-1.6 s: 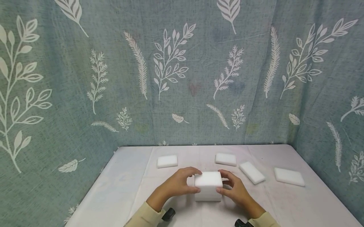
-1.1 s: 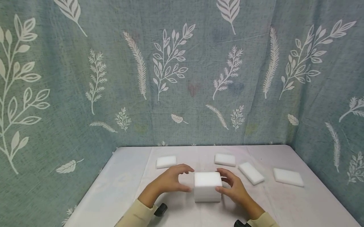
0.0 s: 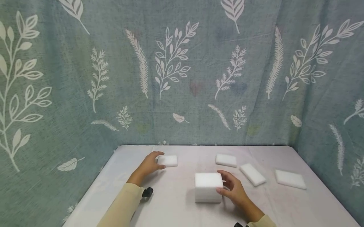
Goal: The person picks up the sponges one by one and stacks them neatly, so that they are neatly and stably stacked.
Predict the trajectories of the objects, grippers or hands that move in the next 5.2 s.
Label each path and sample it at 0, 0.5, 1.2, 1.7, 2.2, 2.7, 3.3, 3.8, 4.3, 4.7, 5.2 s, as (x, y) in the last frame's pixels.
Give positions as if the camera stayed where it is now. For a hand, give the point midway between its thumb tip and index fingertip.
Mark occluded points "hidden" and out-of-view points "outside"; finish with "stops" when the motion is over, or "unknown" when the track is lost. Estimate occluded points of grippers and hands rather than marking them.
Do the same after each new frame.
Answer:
white rectangular sponge: (168, 161) (168, 161) (179, 158) (190, 162) (196, 165) (204, 173) (209, 175) stops
left hand: (158, 159) (158, 162) (168, 161) (178, 164) (182, 168) (189, 173) (194, 175) (196, 178) stops

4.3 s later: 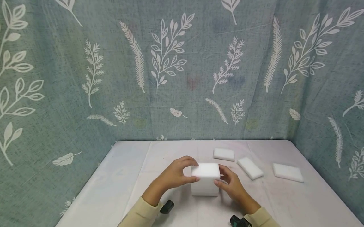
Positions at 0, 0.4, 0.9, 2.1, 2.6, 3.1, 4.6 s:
right hand: (208, 172) (208, 171) (208, 172) (217, 156) (220, 148) (219, 152) (221, 154)

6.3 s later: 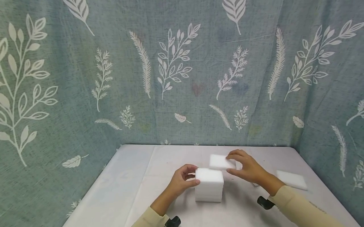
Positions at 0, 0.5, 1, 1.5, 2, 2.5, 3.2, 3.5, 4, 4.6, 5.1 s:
white rectangular sponge: (222, 162) (217, 166) (212, 171) (209, 171) stops
right hand: (219, 164) (215, 168) (209, 172) (207, 173) (207, 174) (206, 175) (207, 177) (207, 176) (216, 173) (229, 169) (241, 169)

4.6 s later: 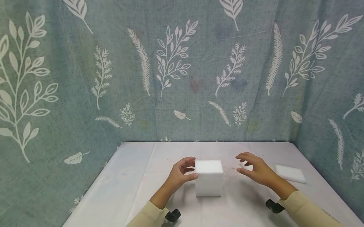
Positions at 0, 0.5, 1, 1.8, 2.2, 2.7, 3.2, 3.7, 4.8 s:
white rectangular sponge: (247, 166) (247, 166) (251, 168) (250, 169) (249, 168) (246, 161) (242, 161) (236, 157) (225, 152)
right hand: (229, 163) (240, 164) (244, 169) (245, 171) (245, 171) (240, 163) (236, 162) (231, 158) (220, 155)

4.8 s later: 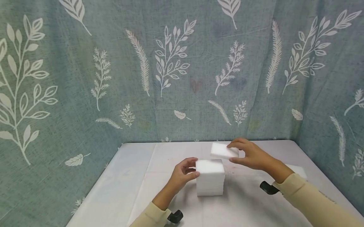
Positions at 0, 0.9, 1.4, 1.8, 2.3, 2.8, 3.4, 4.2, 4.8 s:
white rectangular sponge: (225, 151) (215, 158) (213, 160) (211, 161) stops
right hand: (221, 154) (213, 160) (210, 162) (208, 163) (207, 164) (207, 164) (209, 164) (215, 164) (214, 163)

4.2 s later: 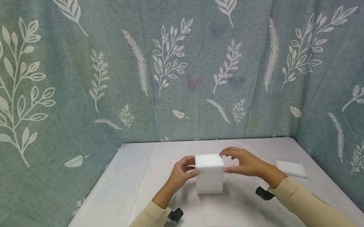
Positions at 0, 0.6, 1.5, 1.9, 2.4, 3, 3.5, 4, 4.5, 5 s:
white rectangular sponge: (291, 168) (291, 168) (291, 168) (291, 168) (291, 168) (291, 168) (291, 168) (284, 171) (284, 171) (281, 169)
right hand: (214, 163) (213, 162) (227, 163) (238, 162) (252, 164) (267, 165) (279, 166) (278, 168) (281, 169) (278, 167)

